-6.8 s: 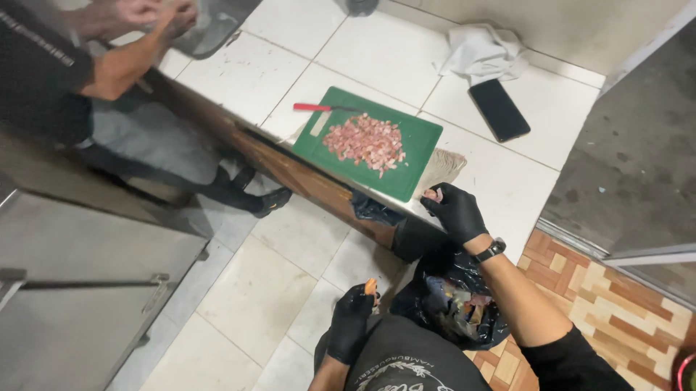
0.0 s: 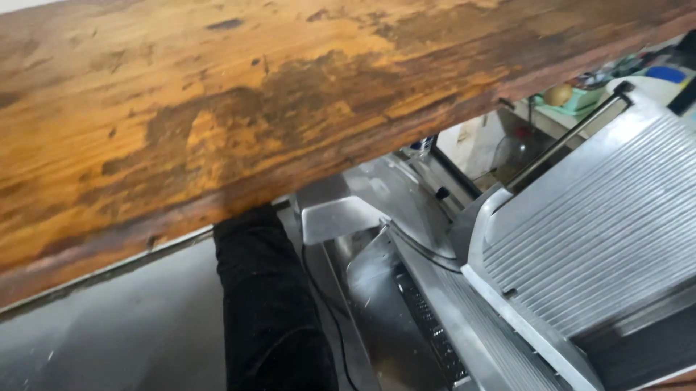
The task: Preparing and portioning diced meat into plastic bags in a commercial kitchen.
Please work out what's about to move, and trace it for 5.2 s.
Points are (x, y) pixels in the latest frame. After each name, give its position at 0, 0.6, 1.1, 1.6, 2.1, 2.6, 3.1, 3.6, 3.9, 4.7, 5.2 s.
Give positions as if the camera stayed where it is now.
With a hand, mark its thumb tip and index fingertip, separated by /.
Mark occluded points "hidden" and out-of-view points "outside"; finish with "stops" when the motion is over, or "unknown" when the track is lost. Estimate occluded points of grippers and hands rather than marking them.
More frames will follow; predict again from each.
roll of clear plastic bags: hidden hidden (453, 164) outside outside outside outside outside outside (655, 151) hidden
left hand: (343, 179)/(332, 161) (419, 244)/(417, 213) (454, 345)/(477, 293) outside outside outside outside outside outside (677, 125)/(660, 98) (580, 321)/(596, 303)

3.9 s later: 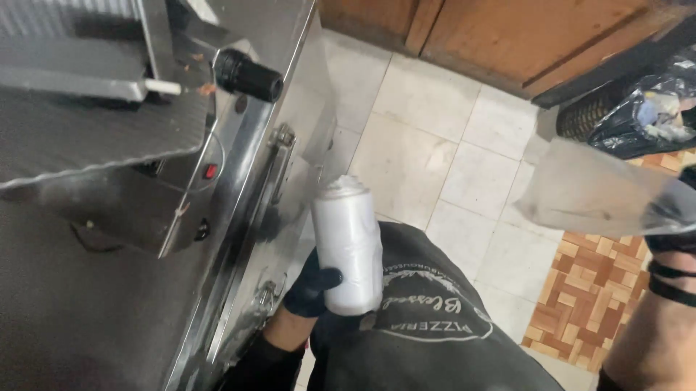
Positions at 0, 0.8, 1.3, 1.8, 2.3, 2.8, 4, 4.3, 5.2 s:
roll of clear plastic bags: (348, 248) outside hidden hidden hidden hidden hidden hidden hidden
clear plastic bag: (604, 193) hidden hidden (557, 255) (690, 288) outside outside outside outside
left hand: (332, 293)/(328, 245) outside (66, 211)/(53, 184) unknown
right hand: (650, 240)/(627, 222) (480, 169)/(467, 162) (474, 232)/(468, 223) (579, 216)/(570, 211) (673, 243)/(689, 247) outside outside outside outside

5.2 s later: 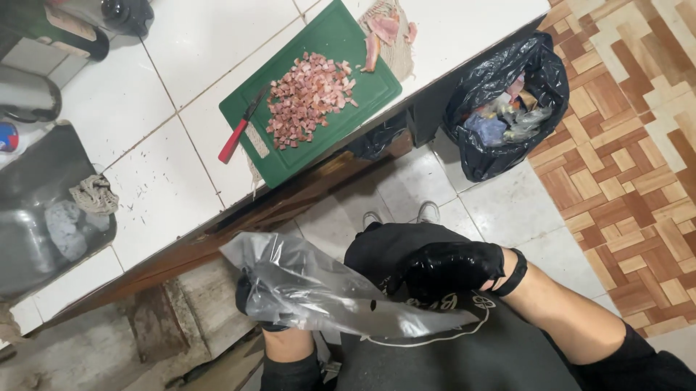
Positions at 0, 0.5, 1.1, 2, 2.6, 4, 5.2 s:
clear plastic bag: (332, 291) (322, 283) (324, 284) (396, 233) (412, 205) (400, 213) (341, 113)
left hand: (262, 273)/(276, 253) (228, 278)/(233, 269) (224, 270)/(224, 274) (310, 235)/(316, 223) (324, 231)/(331, 210) (342, 226)/(335, 205) (302, 169)/(282, 132)
right hand: (425, 270)/(388, 266) (388, 241)/(363, 248) (412, 278)/(365, 235) (465, 215)/(453, 218) (486, 177)/(481, 166) (462, 183)/(435, 179) (406, 116)/(408, 106)

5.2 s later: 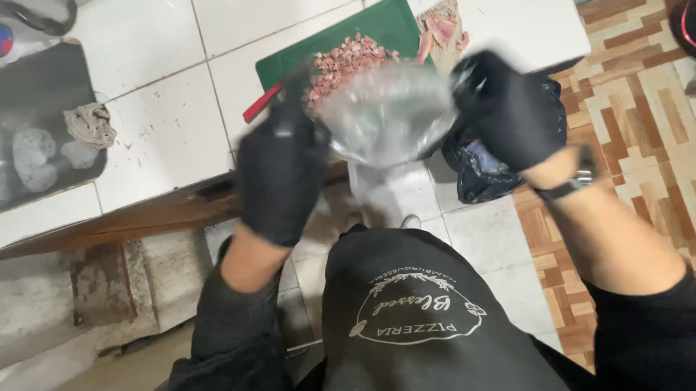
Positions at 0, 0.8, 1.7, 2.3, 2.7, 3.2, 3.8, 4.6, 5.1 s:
clear plastic bag: (386, 114) (388, 205) (331, 172) (324, 177) (284, 155) (207, 143) (136, 44) (239, 101) (183, 99)
left hand: (346, 157)/(334, 118) (350, 224)/(351, 206) (315, 194)/(316, 158) (211, 199)/(254, 153) (235, 169)/(252, 167) (174, 159)/(194, 146) (125, 163)/(133, 152) (158, 132)/(128, 104) (182, 101)/(173, 99)
right hand: (440, 131)/(441, 122) (432, 190)/(437, 185) (353, 211)/(349, 202) (377, 170)/(367, 167) (262, 172)/(239, 141) (173, 138)/(168, 111) (128, 47)/(144, 39) (251, 115)/(249, 102) (254, 175)/(256, 146)

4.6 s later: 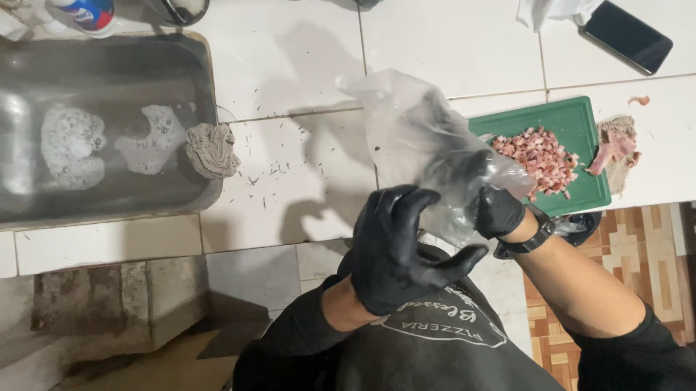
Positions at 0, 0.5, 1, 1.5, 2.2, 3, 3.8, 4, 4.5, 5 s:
clear plastic bag: (430, 152) (451, 176) (480, 177) (484, 175) (474, 158) (449, 161) stops
handful of diced meat: hidden hidden (517, 161) (538, 143) (478, 167) (402, 146) (472, 171) stops
handful of diced meat: hidden hidden hidden hidden hidden hidden hidden (505, 180) (488, 152) (513, 147)
left hand: (473, 243)/(432, 193) (444, 177)/(442, 176) (472, 170)/(473, 174) (483, 165)/(482, 171) (498, 169)/(492, 171) (456, 172)/(448, 178) (440, 173)/(435, 181) (437, 178)/(431, 185) (436, 171)/(430, 180) (449, 178)/(446, 182)
right hand: (454, 178)/(438, 154) (514, 283)/(496, 237) (496, 181)/(510, 142) (522, 147)/(534, 134) (463, 176)/(468, 181) (398, 153)/(400, 154) (486, 192)/(480, 164) (487, 207)/(501, 152) (483, 163)/(483, 146) (506, 151)/(515, 137)

